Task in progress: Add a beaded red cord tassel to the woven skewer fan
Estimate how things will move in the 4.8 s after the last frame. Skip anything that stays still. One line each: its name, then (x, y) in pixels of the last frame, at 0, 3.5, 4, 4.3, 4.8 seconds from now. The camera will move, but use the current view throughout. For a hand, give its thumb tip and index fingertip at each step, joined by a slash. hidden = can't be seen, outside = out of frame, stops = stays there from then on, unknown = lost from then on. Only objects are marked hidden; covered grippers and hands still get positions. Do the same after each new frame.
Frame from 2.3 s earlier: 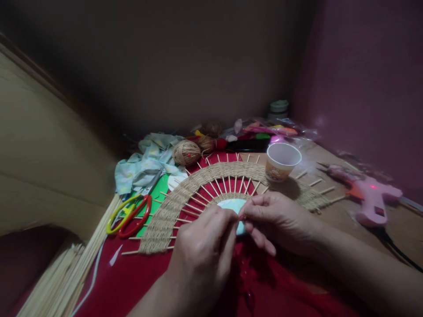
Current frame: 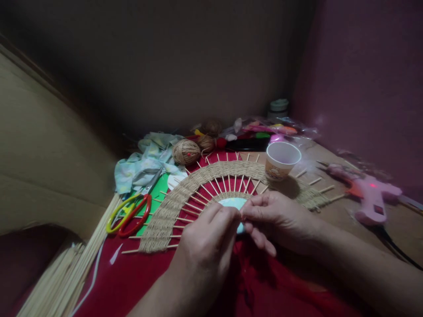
red cord tassel with purple bead: (245, 280) (246, 280) (243, 284) (246, 289) (243, 291)
left hand: (234, 223)/(245, 226) (229, 209)/(233, 214) (233, 207)/(232, 211) (241, 214)/(240, 215) (238, 216)/(238, 222)

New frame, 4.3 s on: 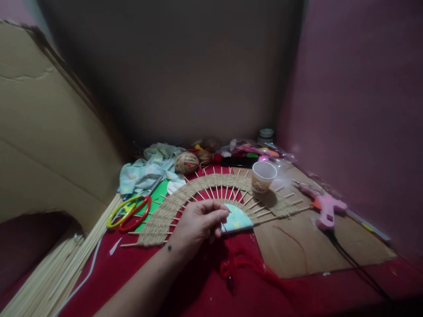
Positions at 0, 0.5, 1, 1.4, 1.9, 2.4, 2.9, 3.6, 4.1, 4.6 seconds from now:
paper cup of beads: (263, 177) (263, 177) (263, 177) (263, 177) (263, 177) (263, 177) (262, 177) (256, 187) (256, 197) (258, 196)

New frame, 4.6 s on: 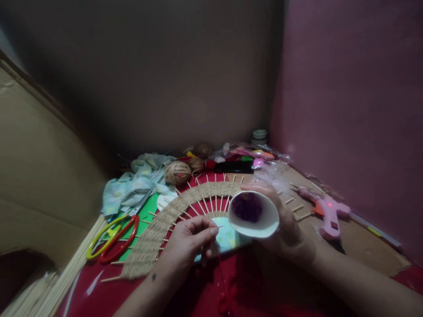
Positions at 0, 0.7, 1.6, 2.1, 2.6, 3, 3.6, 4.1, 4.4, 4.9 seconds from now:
red cord tassel with purple bead: (224, 296) (226, 296) (225, 296) (224, 290) (223, 300) (223, 305) (224, 303) (224, 302) (223, 303) (217, 302)
paper cup of beads: (254, 215) (257, 212) (254, 193) (251, 196) stops
small amber bead: hidden hidden hidden hidden hidden hidden (258, 177) (271, 179) (241, 206) (227, 206)
left hand: (221, 228)/(217, 235) (221, 227)/(217, 235) (220, 227)/(217, 234) (220, 228)/(216, 235) (221, 230)/(218, 236) (221, 231)/(218, 235) (221, 231)/(218, 235) (220, 229)/(216, 233) (214, 222)/(210, 226) (206, 219)/(203, 223)
right hand: (246, 214)/(247, 189) (243, 217)/(248, 190) (247, 205)/(246, 185) (258, 188)/(255, 192) (250, 190)/(258, 193) unknown

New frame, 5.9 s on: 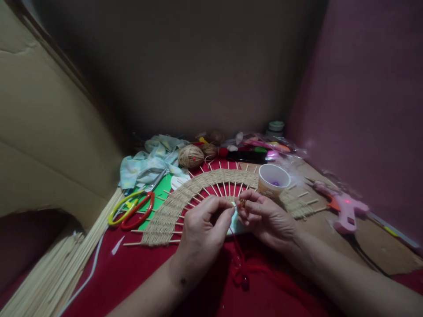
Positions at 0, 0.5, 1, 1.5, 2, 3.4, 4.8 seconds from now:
right hand: (245, 205)/(242, 198) (244, 207)/(240, 199) (244, 208)/(241, 200) (242, 209)/(240, 201) (241, 211)/(241, 201) (240, 214)/(240, 201) (240, 208)/(241, 205)

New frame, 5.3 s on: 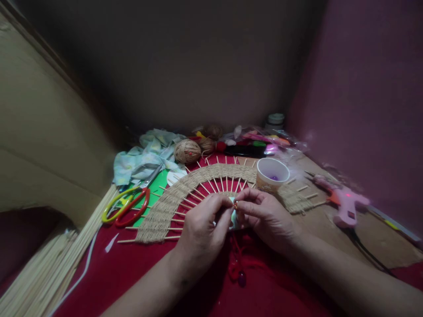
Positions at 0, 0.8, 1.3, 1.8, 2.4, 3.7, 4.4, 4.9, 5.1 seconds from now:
left hand: (230, 208)/(237, 209) (231, 211)/(235, 204) (229, 209)/(237, 210) (229, 209)/(237, 210) (229, 213)/(237, 205) (228, 209)/(237, 208) (228, 208)/(235, 210) (231, 212)/(239, 205) (233, 213)/(243, 201)

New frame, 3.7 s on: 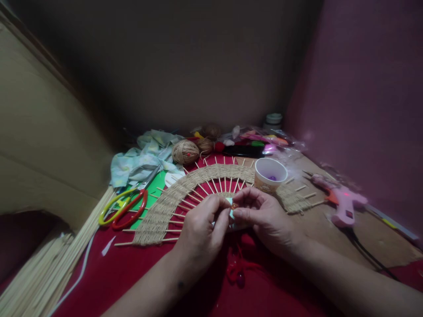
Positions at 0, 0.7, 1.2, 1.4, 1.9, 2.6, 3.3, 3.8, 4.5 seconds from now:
red cord tassel with purple bead: (236, 266) (236, 265) (236, 266) (236, 266) (236, 266) (237, 267) (237, 265) (239, 268) (255, 246)
small amber bead: (234, 206) (234, 204) (232, 204) (232, 204) (232, 205) (231, 210) (230, 207) (232, 212) (254, 239)
left hand: (226, 210)/(235, 209) (225, 209)/(233, 211) (229, 213)/(237, 205) (231, 214)/(241, 202) (231, 211)/(242, 205) (233, 214)/(242, 210) (233, 213)/(243, 206) (234, 216)/(238, 213) (239, 235)/(245, 226)
right hand: (233, 213)/(236, 201) (234, 211)/(239, 201) (233, 211)/(238, 203) (234, 211)/(239, 204) (237, 202)/(238, 205) (231, 203)/(238, 213) (238, 196)/(236, 208) (245, 192)/(251, 202) (279, 167)/(293, 174)

